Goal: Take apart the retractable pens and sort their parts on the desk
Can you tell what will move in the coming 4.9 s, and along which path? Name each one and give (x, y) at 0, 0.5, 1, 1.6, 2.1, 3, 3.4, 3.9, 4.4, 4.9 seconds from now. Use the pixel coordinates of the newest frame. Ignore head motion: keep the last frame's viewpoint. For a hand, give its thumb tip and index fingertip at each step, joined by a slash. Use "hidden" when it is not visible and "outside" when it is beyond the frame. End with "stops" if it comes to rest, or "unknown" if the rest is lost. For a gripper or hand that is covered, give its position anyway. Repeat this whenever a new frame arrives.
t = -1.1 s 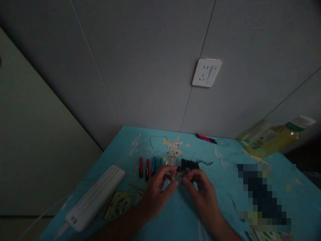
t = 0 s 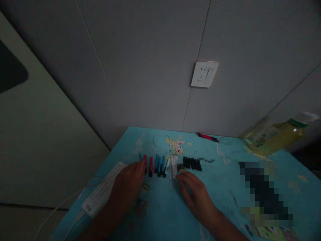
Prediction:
blue pen barrel: (140, 160) (142, 164) (145, 164) stops
red retractable pen: (208, 138) (208, 138) (208, 139) (182, 187) (180, 189) (181, 188) (182, 191) (180, 186) (178, 184) (182, 188)
left hand: (143, 169)/(145, 162) (135, 181)/(146, 169) (149, 171)/(154, 164) (170, 187)/(181, 185) (179, 192)/(180, 188) (180, 191)/(183, 184) (179, 193)/(183, 188) (179, 188)/(182, 183) (178, 186)/(180, 181) (178, 190)/(183, 185)
right hand: (182, 185)/(175, 179) (213, 149)/(210, 144) (222, 144)/(220, 144) (188, 187)/(186, 188) (189, 192)/(187, 191) (189, 192)/(185, 186) (188, 192)/(184, 192) (198, 180)/(194, 178) (220, 162)/(217, 158) (209, 172)/(204, 170)

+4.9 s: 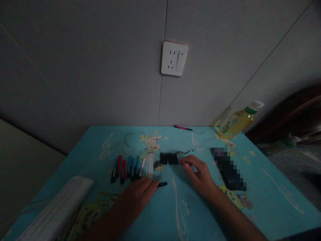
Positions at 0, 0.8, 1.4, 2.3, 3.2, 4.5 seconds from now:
red retractable pen: (160, 185) (159, 189) (159, 190) (151, 179) (158, 187) hidden
black pen grip: hidden hidden (167, 188) (174, 171) (175, 149) (170, 145)
white pen refill: hidden hidden hidden (158, 177) (167, 186) hidden
left hand: (155, 190)/(160, 183) (155, 192)/(159, 188) (154, 190)/(157, 189) (151, 182)/(156, 178) (155, 191)/(160, 187) (133, 167)/(136, 166)
right hand: (185, 165)/(180, 163) (166, 191)/(166, 188) (165, 191)/(165, 188) (178, 171)/(176, 171) (179, 154)/(175, 150) (162, 165)/(159, 163)

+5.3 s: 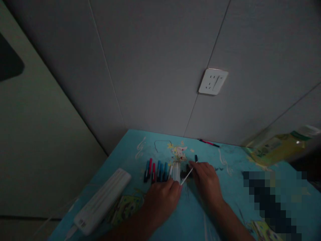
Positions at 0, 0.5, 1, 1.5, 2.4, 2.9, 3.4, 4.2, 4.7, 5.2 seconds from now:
red retractable pen: (178, 187) hidden hidden hidden hidden hidden hidden (180, 187) (180, 194) (178, 178)
white pen refill: (187, 176) (176, 170) hidden hidden hidden hidden hidden hidden hidden hidden
left hand: (178, 187)/(177, 188) (181, 197)/(176, 196) (176, 187)/(177, 181) (173, 189)/(178, 183) (167, 187)/(176, 183) (169, 188)/(177, 180) (171, 190)/(178, 180) (174, 188)/(179, 189) (173, 195)/(183, 182) (174, 175)/(173, 171)
right hand: (191, 169)/(188, 163) (179, 171)/(175, 162) (187, 186)/(182, 178) (183, 190)/(180, 185) (182, 192)/(180, 189) (178, 195)/(176, 191) (177, 198)/(176, 195) (184, 190)/(183, 192) (179, 200)/(179, 196) (185, 182)/(181, 190)

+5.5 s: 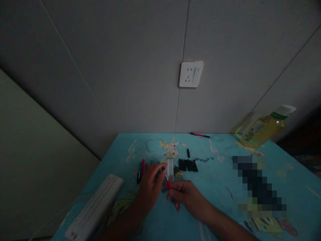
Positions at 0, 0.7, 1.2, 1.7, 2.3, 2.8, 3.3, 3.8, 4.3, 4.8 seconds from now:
red retractable pen: (167, 181) (159, 176) (169, 188) hidden hidden hidden (137, 167) stops
red retractable pen: (200, 135) (200, 135) (200, 135) (200, 135) (200, 135) (200, 135) (201, 135) (200, 137) (186, 168) (184, 190)
left hand: (164, 173)/(166, 166) (154, 165)/(153, 161) (174, 191)/(177, 185) (180, 208)/(183, 202) (181, 205)/(183, 196) (141, 174)/(148, 169) (139, 176)/(145, 171) (139, 177)/(144, 175) (153, 180)/(158, 171) (174, 193)/(181, 187)
right hand: (169, 192)/(166, 197) (178, 177)/(174, 176) (180, 171)/(178, 171) (181, 149)/(179, 145) (189, 162)/(186, 157) (200, 170)/(197, 162) (211, 141)/(211, 138) (209, 138)/(208, 137) (200, 167)/(197, 165) (193, 185)/(196, 197)

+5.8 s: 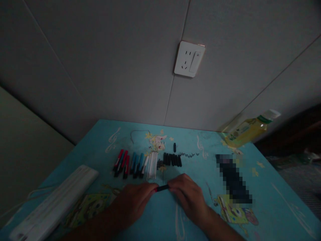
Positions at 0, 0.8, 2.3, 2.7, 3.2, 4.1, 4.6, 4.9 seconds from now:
red retractable pen: (159, 189) (154, 203) (152, 211) (154, 202) (162, 192) (161, 193) (159, 192) (159, 187)
black pen grip: hidden hidden hidden hidden hidden (167, 192) (166, 191) (170, 185)
left hand: (153, 194)/(160, 189) (150, 192)/(156, 195) (148, 198)/(155, 199) (148, 194)/(155, 192) (155, 196)/(158, 195) (152, 197)/(156, 195) (152, 194)/(155, 194) (149, 193)/(161, 185)
right hand: (174, 191)/(169, 187) (206, 155)/(203, 153) (198, 157)/(196, 151) (202, 159)/(198, 153) (166, 194)/(166, 195) (162, 200)/(161, 189) (164, 196)/(162, 193) (168, 190)/(163, 186)

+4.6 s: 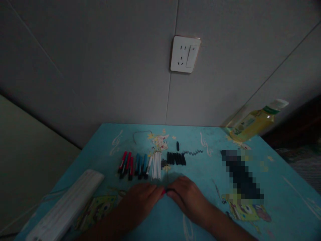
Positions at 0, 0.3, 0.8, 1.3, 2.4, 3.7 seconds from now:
red retractable pen: (164, 192) (163, 186) (160, 176) (155, 171) hidden (160, 181)
black pen grip: (171, 190) (174, 184) (189, 171) (189, 169) hidden hidden
left hand: (157, 194)/(160, 194) (155, 193)/(166, 185) (146, 186)/(162, 176) (143, 182)/(156, 170) (150, 185)/(151, 181) (159, 193)/(167, 183)
right hand: (169, 195)/(167, 193) (173, 189)/(168, 186) (186, 175)/(180, 169) (187, 172)/(184, 170) (163, 183)/(162, 180) (173, 183)/(170, 171)

